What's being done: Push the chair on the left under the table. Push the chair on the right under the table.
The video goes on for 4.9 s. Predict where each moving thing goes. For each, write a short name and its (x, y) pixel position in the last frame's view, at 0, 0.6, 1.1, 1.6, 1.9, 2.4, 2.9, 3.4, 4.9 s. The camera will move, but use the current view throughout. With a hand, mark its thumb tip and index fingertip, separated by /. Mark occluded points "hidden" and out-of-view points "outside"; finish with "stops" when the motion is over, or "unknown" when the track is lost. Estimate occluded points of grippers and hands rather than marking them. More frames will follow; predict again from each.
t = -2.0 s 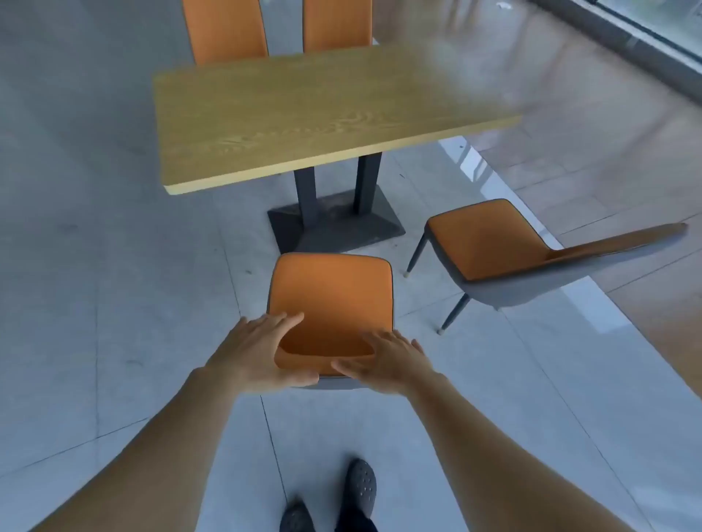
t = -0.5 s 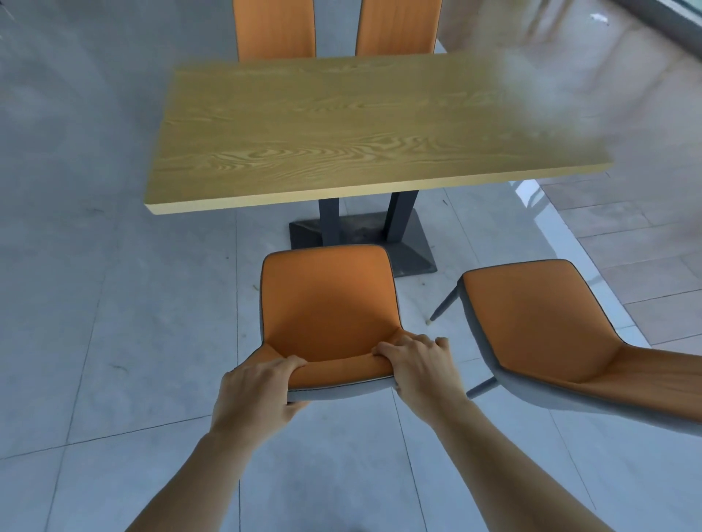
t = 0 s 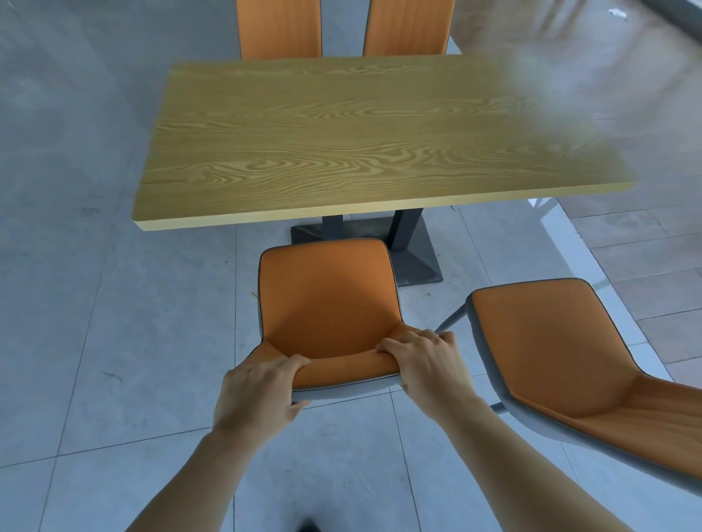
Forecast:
orange chair with grey back: (329, 318) (326, 320) (349, 323) stops
orange chair with grey back: (570, 367) (570, 367) (570, 367) (570, 367) (570, 367) (570, 367) (594, 347) (577, 299) (635, 273)
left hand: (302, 416)/(303, 374) (323, 401)/(309, 361) (510, 414)/(471, 326) outside outside outside outside (688, 359)/(690, 322) (691, 333)/(668, 297)
right hand: (406, 369)/(384, 351) (387, 387)/(392, 323) (545, 404)/(563, 322) outside outside outside outside outside outside/(701, 286)

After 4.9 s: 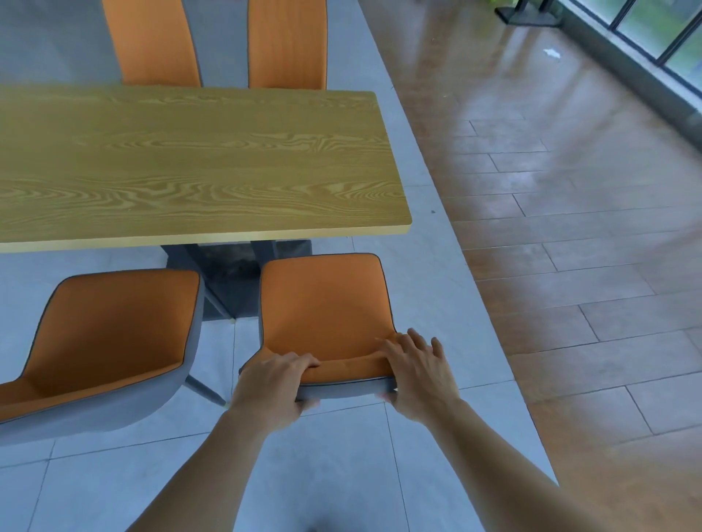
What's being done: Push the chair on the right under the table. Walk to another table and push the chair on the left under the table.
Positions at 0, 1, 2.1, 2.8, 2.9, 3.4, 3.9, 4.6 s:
left hand: (323, 397)/(322, 355) (685, 218)/(623, 176) (564, 13)/(534, 2) outside outside outside outside outside
right hand: (378, 392)/(377, 342) (688, 212)/(673, 180) (576, 9)/(570, 1) outside outside outside outside outside

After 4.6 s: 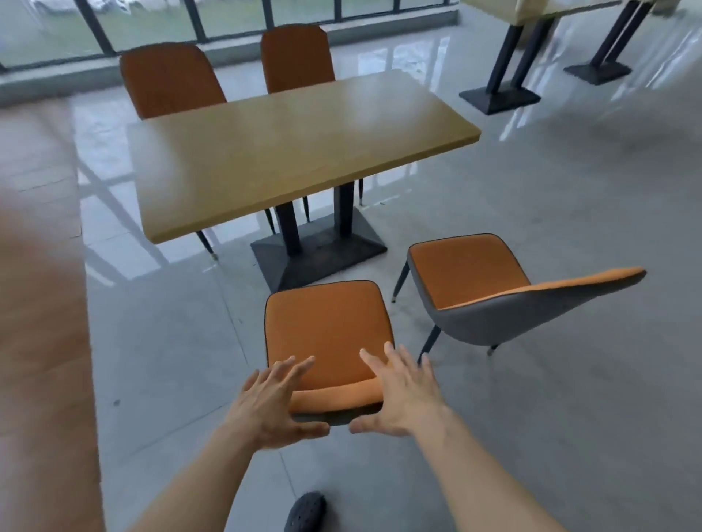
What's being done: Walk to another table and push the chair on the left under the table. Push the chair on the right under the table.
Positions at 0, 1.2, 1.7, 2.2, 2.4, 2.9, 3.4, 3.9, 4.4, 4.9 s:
orange chair with grey back: (329, 349) (292, 323) (278, 297) (273, 284) (272, 287) stops
left hand: (331, 428)/(313, 354) (292, 366)/(288, 351) (270, 331)/(266, 316) (255, 303)/(253, 291) (253, 308)/(251, 293) (257, 299)/(252, 286) (333, 278)/(305, 237) (584, 282)/(548, 221) (624, 287)/(592, 234) (600, 297)/(569, 270)
right hand: (350, 425)/(366, 345) (354, 334)/(335, 316) (332, 292)/(312, 277) (316, 274)/(301, 260) (312, 275)/(298, 263) (312, 280)/(298, 253) (361, 271)/(365, 223) (611, 276)/(622, 211) (644, 293)/(642, 238) (600, 299)/(585, 277)

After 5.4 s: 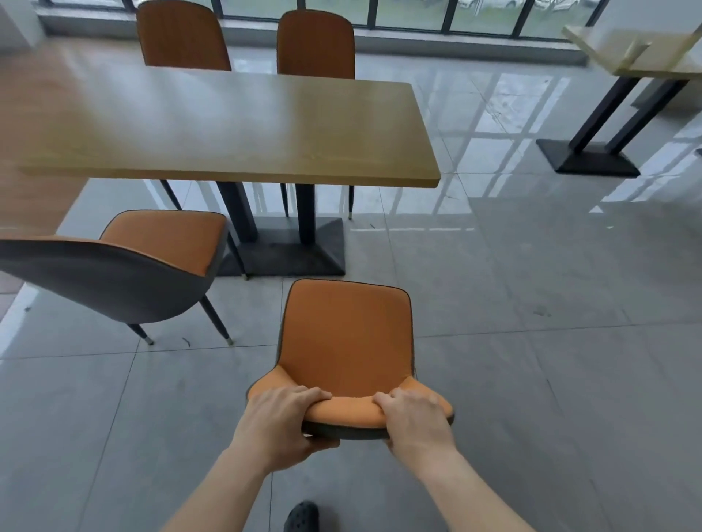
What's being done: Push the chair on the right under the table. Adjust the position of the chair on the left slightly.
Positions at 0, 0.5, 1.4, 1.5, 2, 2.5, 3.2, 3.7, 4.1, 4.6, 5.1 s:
orange chair with grey back: (137, 267) (137, 267) (137, 267) (137, 267) (137, 267) (137, 267) (137, 267) (137, 267) (137, 267) (137, 267) (152, 265)
orange chair with grey back: (348, 356) (342, 326) (338, 282) (338, 278) (339, 279) (337, 275) (340, 274) (338, 276) (340, 274) (365, 277) (365, 277)
left hand: (341, 441)/(335, 390) (330, 376)/(335, 345) (324, 277)/(331, 261) (321, 273)/(329, 256) (322, 268)/(329, 254) (311, 265)/(321, 251) (324, 261)/(330, 250) (330, 261)/(335, 245) (318, 259)/(315, 220) (115, 244)/(117, 201) outside/(9, 239)
right hand: (392, 423)/(376, 403) (393, 355)/(377, 344) (382, 269)/(367, 261) (381, 263)/(367, 257) (385, 271)/(371, 261) (385, 269)/(371, 261) (386, 254)/(374, 248) (381, 258)/(373, 248) (352, 270)/(360, 234) (138, 248)/(182, 217) (56, 267)/(80, 237)

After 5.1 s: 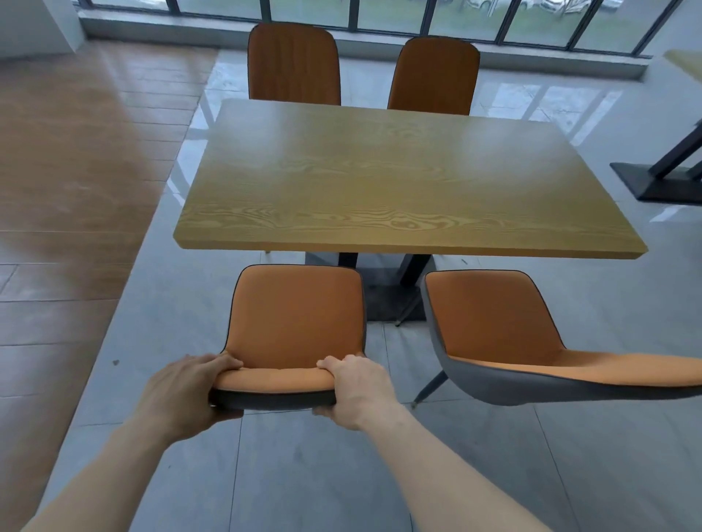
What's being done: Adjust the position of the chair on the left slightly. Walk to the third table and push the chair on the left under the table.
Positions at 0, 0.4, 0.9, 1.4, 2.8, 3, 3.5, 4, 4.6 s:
orange chair with grey back: (294, 337) (298, 341) (312, 338) (312, 339) (305, 233) stops
left hand: (240, 416)/(243, 370) (242, 428)/(255, 392) (262, 413)/(274, 385) (257, 414)/(267, 389) (217, 307)/(206, 241) (103, 282)/(111, 220) (23, 176)/(39, 135) (75, 29)/(83, 8) outside
right hand: (313, 412)/(318, 361) (348, 400)/(340, 380) (377, 389)/(357, 370) (369, 397)/(352, 372) (245, 288)/(288, 248) (134, 262)/(203, 227) (41, 164)/(115, 147) (99, 32)/(151, 36) outside

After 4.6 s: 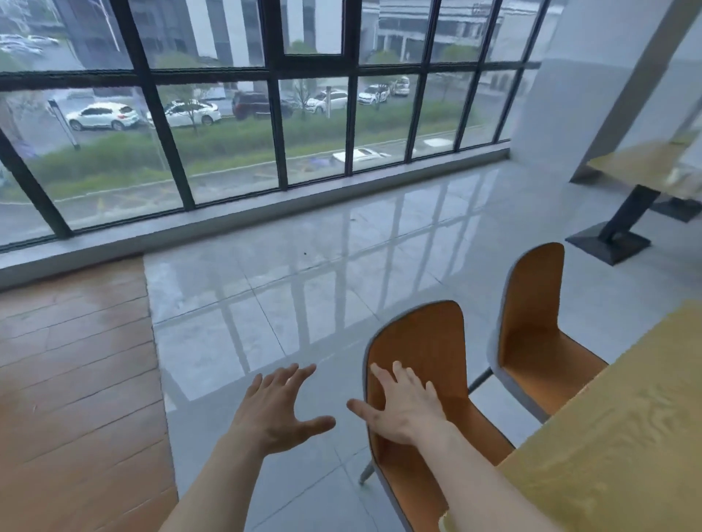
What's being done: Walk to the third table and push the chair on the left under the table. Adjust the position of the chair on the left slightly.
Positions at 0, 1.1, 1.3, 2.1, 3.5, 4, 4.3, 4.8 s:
orange chair with grey back: (428, 395) (428, 395) (428, 395) (435, 389) (455, 399) (452, 404) (451, 404) (460, 414)
left hand: (335, 418)/(313, 358) (457, 271)/(487, 267) (444, 287)/(483, 293) (409, 306)/(437, 337) (443, 310)/(451, 323) (443, 312)/(453, 325) (440, 307)/(459, 322) (487, 268)/(520, 281)
right hand: (351, 399)/(377, 360) (476, 291)/(511, 321) (449, 310)/(471, 353) (391, 323)/(405, 358) (408, 333)/(428, 341) (408, 332)/(428, 342) (411, 313)/(427, 344) (478, 269)/(490, 306)

